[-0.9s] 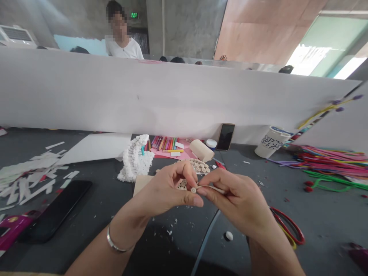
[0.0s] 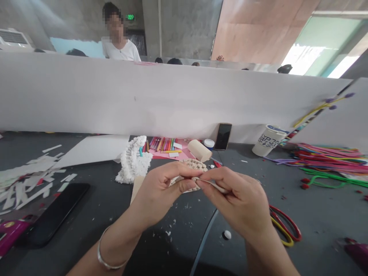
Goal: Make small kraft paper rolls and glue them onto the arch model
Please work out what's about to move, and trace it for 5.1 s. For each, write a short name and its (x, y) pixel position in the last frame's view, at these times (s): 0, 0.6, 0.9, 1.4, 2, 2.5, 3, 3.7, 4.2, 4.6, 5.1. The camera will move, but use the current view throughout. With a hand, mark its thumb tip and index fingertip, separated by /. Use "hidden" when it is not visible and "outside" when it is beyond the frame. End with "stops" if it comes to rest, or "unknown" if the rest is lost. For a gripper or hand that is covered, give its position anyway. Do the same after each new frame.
small kraft paper roll: (195, 179) (194, 179) (195, 181) (197, 177) (194, 172) (194, 179) (196, 174) (195, 176) (195, 177) (199, 173) (196, 172)
left hand: (198, 181)/(204, 172) (199, 181)/(191, 179) (203, 189)/(189, 183) (200, 176)/(204, 171) (195, 172)/(196, 170) (202, 186)/(190, 181) (196, 174)/(202, 171) (201, 180)/(191, 176) (200, 183)/(192, 178) (197, 173)/(203, 170) (198, 172)/(196, 171)

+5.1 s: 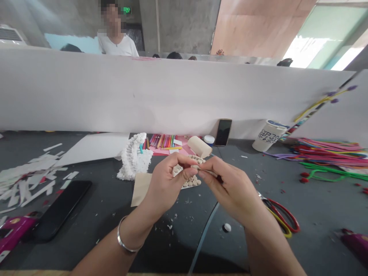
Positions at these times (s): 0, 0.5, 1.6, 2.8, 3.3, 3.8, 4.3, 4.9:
small kraft paper roll: (195, 167) (198, 171) (195, 166) (193, 167) (193, 176) (194, 168) stops
left hand: (197, 167)/(195, 166) (199, 172)/(198, 169) (195, 166)/(195, 162) (198, 170)/(194, 165) (204, 185)/(189, 175) (198, 171)/(199, 165) (197, 168)/(203, 164) (195, 169)/(203, 162)
right hand: (202, 171)/(201, 177) (203, 170)/(202, 175) (203, 171)/(200, 181) (202, 169)/(198, 169) (200, 176)/(197, 177) (201, 170)/(198, 171) (203, 169)/(203, 172) (204, 168)/(203, 173)

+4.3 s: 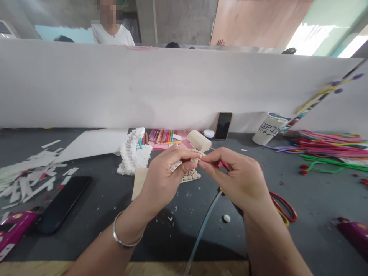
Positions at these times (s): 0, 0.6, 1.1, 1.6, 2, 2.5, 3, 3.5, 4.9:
small kraft paper roll: (195, 161) (195, 159) (194, 160) (194, 161) (184, 169) (175, 192) (172, 193) (175, 192) (177, 198)
scissors with red and yellow handles: (279, 205) (279, 205) (279, 205) (279, 205) (279, 205) (264, 197) (269, 198) (203, 222) (189, 225)
left hand: (196, 161)/(202, 156) (194, 161)/(202, 154) (194, 162)/(201, 154) (190, 165)/(198, 158) (180, 172)/(185, 168) (171, 192)/(174, 189) (172, 193)/(175, 191) (174, 193)/(176, 190) (179, 199)/(180, 198)
right hand: (203, 161)/(202, 164) (203, 161)/(202, 165) (202, 165)/(202, 170) (205, 164)/(204, 169) (245, 178)/(240, 175) (269, 204)/(267, 200) (276, 207)/(275, 200) (205, 239)/(211, 216) (192, 238)/(205, 224)

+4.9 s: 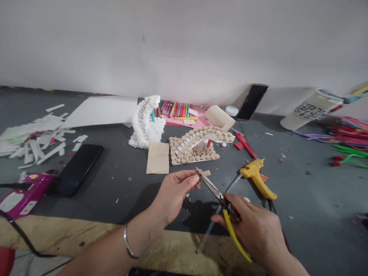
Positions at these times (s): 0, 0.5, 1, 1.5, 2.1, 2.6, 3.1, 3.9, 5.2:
small kraft paper roll: (199, 176) (204, 177) (212, 183) (216, 190) (220, 194) (218, 194) (212, 186) (209, 180) (199, 175)
scissors with red and yellow handles: (225, 207) (230, 209) (264, 215) (283, 184) (291, 184) stops
yellow hot glue gun: (255, 173) (255, 173) (255, 173) (255, 173) (255, 173) (255, 173) (255, 173) (255, 175) (265, 207)
left hand: (202, 176)/(202, 175) (207, 179)/(207, 179) (216, 184)/(216, 180) (216, 193)/(222, 188) (221, 195)/(226, 189) (223, 195)/(221, 187) (215, 186)/(213, 186) (211, 183)/(209, 182) (202, 174)/(201, 173)
right hand: (214, 215)/(225, 202) (217, 218)/(229, 205) (245, 210)/(252, 207) (286, 191)/(281, 178) (225, 192)/(222, 194) (224, 192)/(222, 197) (283, 187)/(283, 183) (264, 186)/(258, 176) (254, 214)/(244, 212)

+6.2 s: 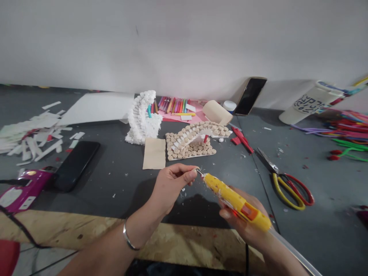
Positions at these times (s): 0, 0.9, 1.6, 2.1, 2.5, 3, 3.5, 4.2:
yellow hot glue gun: (235, 202) (245, 201) (239, 193) (228, 193) (225, 195) (221, 198) stops
right hand: (217, 207)/(226, 214) (224, 209)/(231, 212) (245, 194)/(217, 204) (230, 194)/(206, 206) (226, 197)/(204, 207) (210, 199)/(199, 205) (204, 198)/(196, 205) (204, 202)/(196, 202)

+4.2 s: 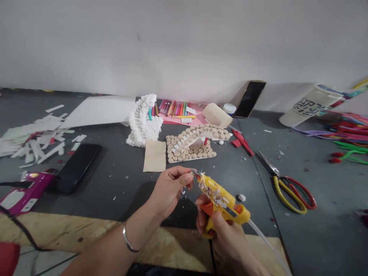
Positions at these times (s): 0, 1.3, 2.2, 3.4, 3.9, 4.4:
small kraft paper roll: (192, 173) (195, 176) (197, 176) (198, 177) (200, 178) (202, 183)
yellow hot glue gun: (221, 202) (278, 214) (260, 199) (253, 216) (251, 212) (235, 205)
left hand: (194, 174)/(192, 175) (197, 178)/(194, 175) (200, 178)/(196, 174) (204, 181)/(197, 170) (205, 181)/(196, 170) (205, 187)/(197, 168)
right hand: (205, 205)/(196, 205) (242, 209)/(231, 210) (247, 203)/(232, 205) (251, 231)/(233, 223) (245, 222)/(233, 222) (228, 213)/(222, 217)

